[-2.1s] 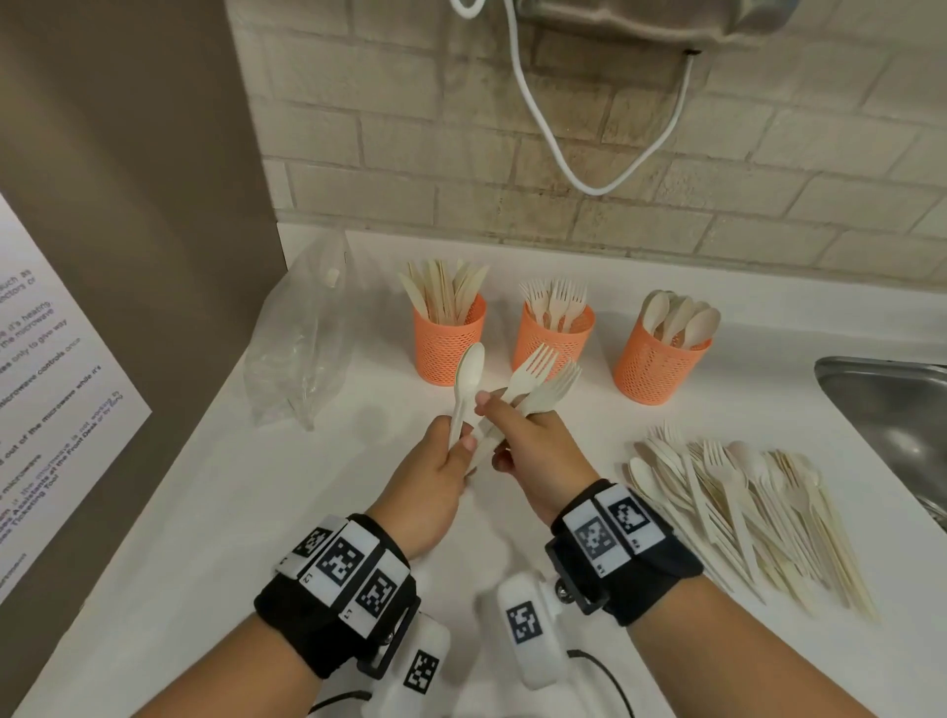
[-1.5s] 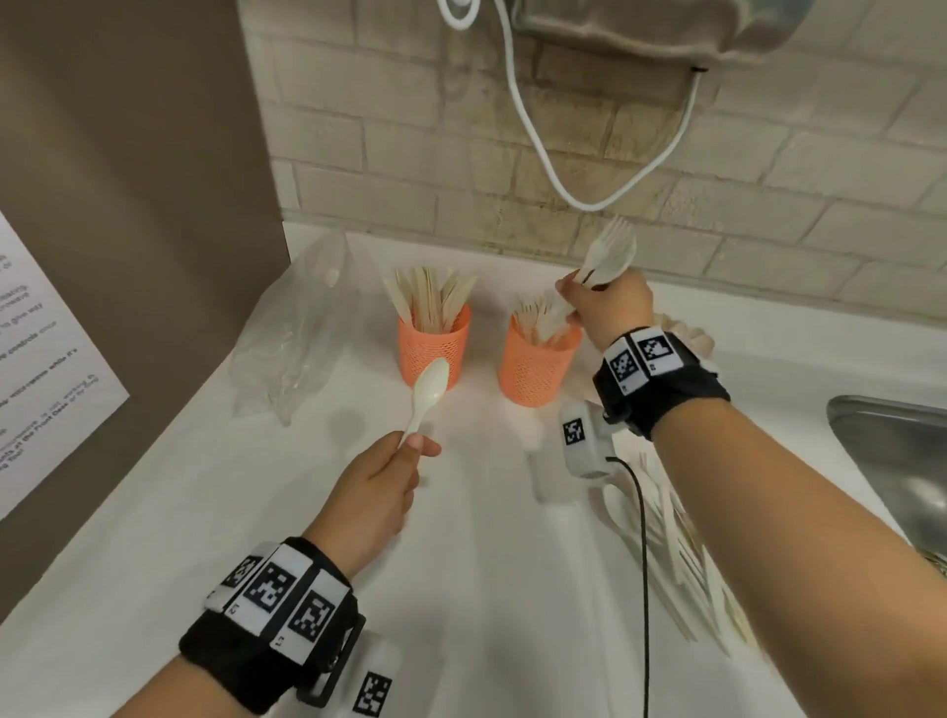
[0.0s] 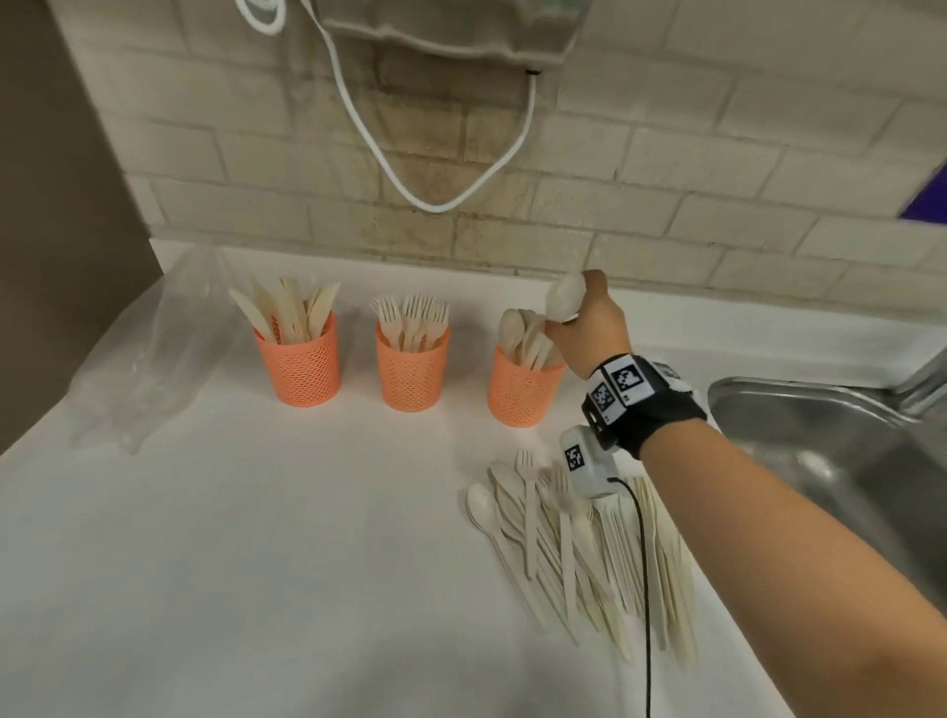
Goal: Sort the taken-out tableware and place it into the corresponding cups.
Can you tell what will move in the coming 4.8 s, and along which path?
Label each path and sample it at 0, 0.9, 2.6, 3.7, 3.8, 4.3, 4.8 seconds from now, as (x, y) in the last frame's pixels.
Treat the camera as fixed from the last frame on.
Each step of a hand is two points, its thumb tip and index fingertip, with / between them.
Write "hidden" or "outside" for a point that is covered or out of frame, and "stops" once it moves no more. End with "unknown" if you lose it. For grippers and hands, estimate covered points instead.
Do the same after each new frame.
bunch of mixed white plastic cutlery: (568, 536) hidden hidden hidden (432, 462) (439, 449) (383, 462)

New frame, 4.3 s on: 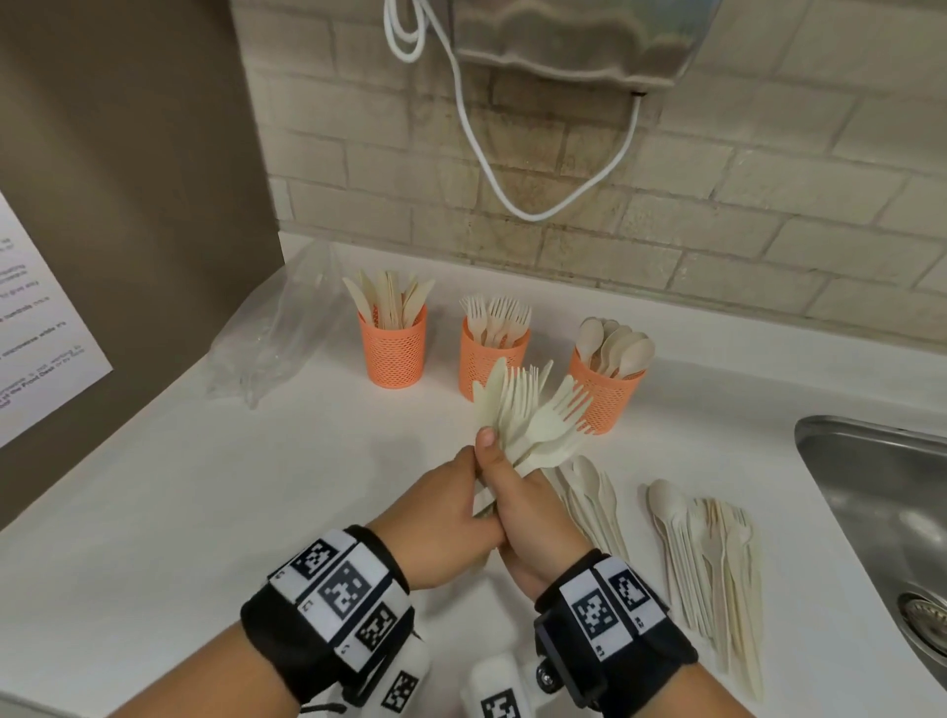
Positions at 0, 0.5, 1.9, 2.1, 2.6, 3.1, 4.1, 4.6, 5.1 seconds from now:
bunch of mixed white plastic cutlery: (521, 431) (472, 434) (434, 430) (428, 429) (437, 434) (435, 427) stops
bunch of white plastic knives: hidden hidden (518, 416) (538, 398) (509, 406) (513, 408) (501, 412) (505, 404) (492, 404)
left hand: (508, 509)/(511, 449) (504, 500)/(492, 515) (461, 453)/(476, 460) (461, 451)/(460, 465) (463, 450)/(488, 459) (462, 446)/(475, 450) (448, 438)/(464, 429) (458, 453)/(475, 431) (454, 454)/(471, 435)
right hand: (481, 433)/(467, 431) (461, 450)/(456, 426) (505, 430)/(508, 433) (504, 421)/(517, 414) (468, 421)/(458, 424) (463, 420)/(471, 439) (493, 409)/(470, 438) (456, 425)/(457, 434) (459, 431)/(452, 437)

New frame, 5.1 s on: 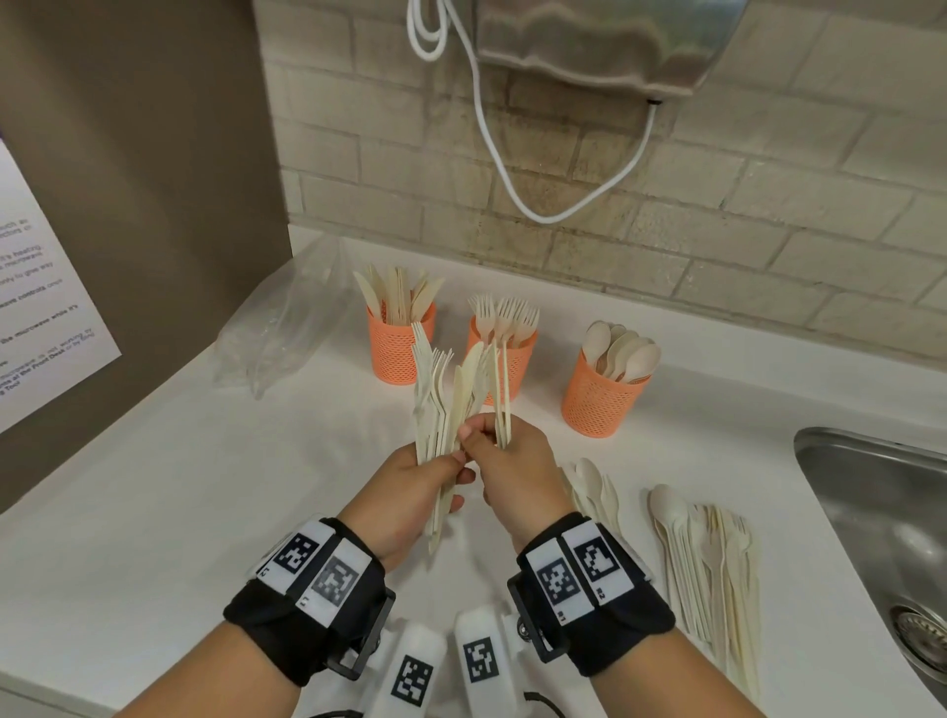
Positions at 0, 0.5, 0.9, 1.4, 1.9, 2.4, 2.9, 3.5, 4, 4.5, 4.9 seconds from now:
bunch of mixed white plastic cutlery: (441, 419) (429, 411) (429, 419) (437, 428) (432, 417) (435, 419) (424, 417) (458, 439) (471, 410) (423, 426) (287, 385)
bunch of white plastic knives: (502, 403) (518, 391) (558, 392) (515, 389) (490, 393) (512, 390) (568, 376) (535, 368) (536, 367) (486, 367) (456, 325)
left hand: (463, 450)/(479, 433) (449, 431)/(472, 419) (452, 436)/(469, 424) (464, 447)/(479, 420) (458, 458)/(484, 430) (460, 444)/(481, 445) (445, 421)/(470, 454) (474, 456)/(502, 475) (457, 449)/(446, 432) (447, 458)/(443, 473) (308, 402)/(312, 416)
right hand: (468, 428)/(461, 434) (488, 418)/(473, 416) (535, 384)/(521, 415) (471, 397)/(468, 408) (457, 426)/(458, 442) (468, 407)/(465, 410) (516, 374)/(539, 414) (477, 399)/(471, 401) (469, 388)/(481, 378) (437, 385)/(431, 386) (441, 314)/(422, 345)

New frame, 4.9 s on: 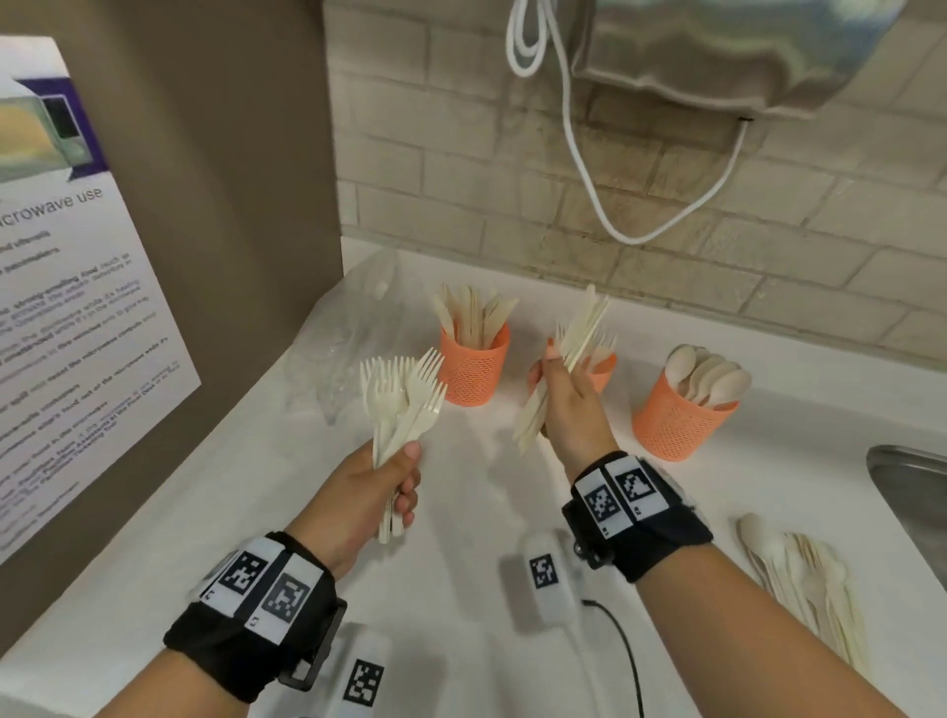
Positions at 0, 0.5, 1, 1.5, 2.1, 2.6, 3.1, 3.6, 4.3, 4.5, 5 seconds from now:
bunch of mixed white plastic cutlery: (397, 425) (347, 395) (367, 398) (376, 411) (381, 412) (372, 408) (372, 411) (391, 405) (390, 408) (377, 400) (375, 405)
bunch of white plastic knives: (565, 360) (504, 285) hidden hidden hidden hidden hidden hidden hidden hidden hidden
bunch of white plastic forks: hidden hidden hidden (462, 411) (433, 411) (478, 394) (450, 399) (449, 391) (467, 392) (473, 391) (488, 397)
left hand: (418, 442)/(423, 457) (366, 416)/(367, 428) (381, 404)/(396, 428) (391, 429)/(407, 435) (389, 420)/(415, 436) (380, 422)/(402, 427) (388, 428)/(413, 440) (394, 440)/(408, 448) (389, 429)/(418, 431) (385, 425)/(411, 426) (377, 430)/(406, 412)
right hand: (549, 348)/(528, 379) (470, 294)/(492, 301) (388, 383)/(392, 405) (466, 361)/(454, 384) (403, 387)/(397, 406) (453, 390)/(441, 388) (417, 404)/(414, 417) (393, 397)/(402, 413) (420, 397)/(409, 400) (438, 389)/(420, 389) (481, 368)/(449, 402)

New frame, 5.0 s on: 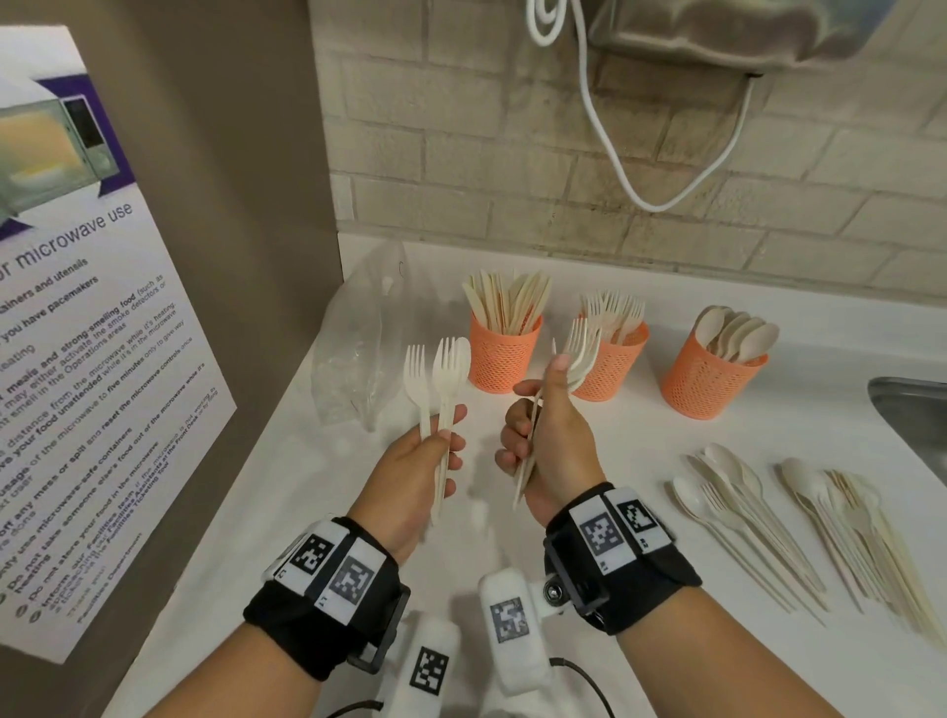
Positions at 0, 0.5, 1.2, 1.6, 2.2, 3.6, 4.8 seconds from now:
bunch of white plastic forks: (562, 382) (533, 369) (541, 387) (558, 374) (687, 261) hidden hidden
white plastic spoon: hidden hidden hidden (510, 386) (553, 392) hidden hidden
left hand: (445, 431)/(470, 409) (455, 423)/(478, 400) (451, 425)/(485, 415) (504, 423)/(526, 386) (551, 445)/(574, 425) unknown
right hand: (552, 354)/(521, 393) (475, 382)/(473, 392) (486, 392)/(478, 396) (515, 393)/(508, 393) (653, 252)/(643, 271) unknown

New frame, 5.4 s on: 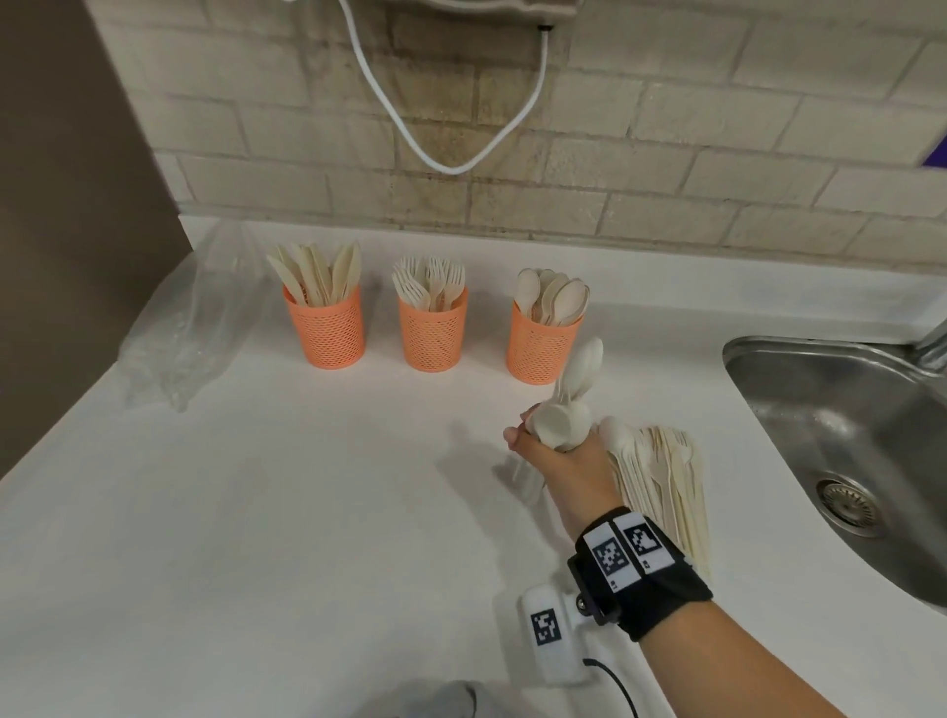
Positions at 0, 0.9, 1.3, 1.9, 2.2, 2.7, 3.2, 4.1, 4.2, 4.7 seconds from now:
bunch of white plastic spoons and forks: hidden hidden (481, 395) (420, 377) (422, 366) (403, 372) (375, 369) (371, 375) (362, 372) (394, 369)
small bunch of white plastic forks: hidden hidden hidden hidden hidden (464, 362) (504, 334) (469, 319) (494, 314) (467, 330)

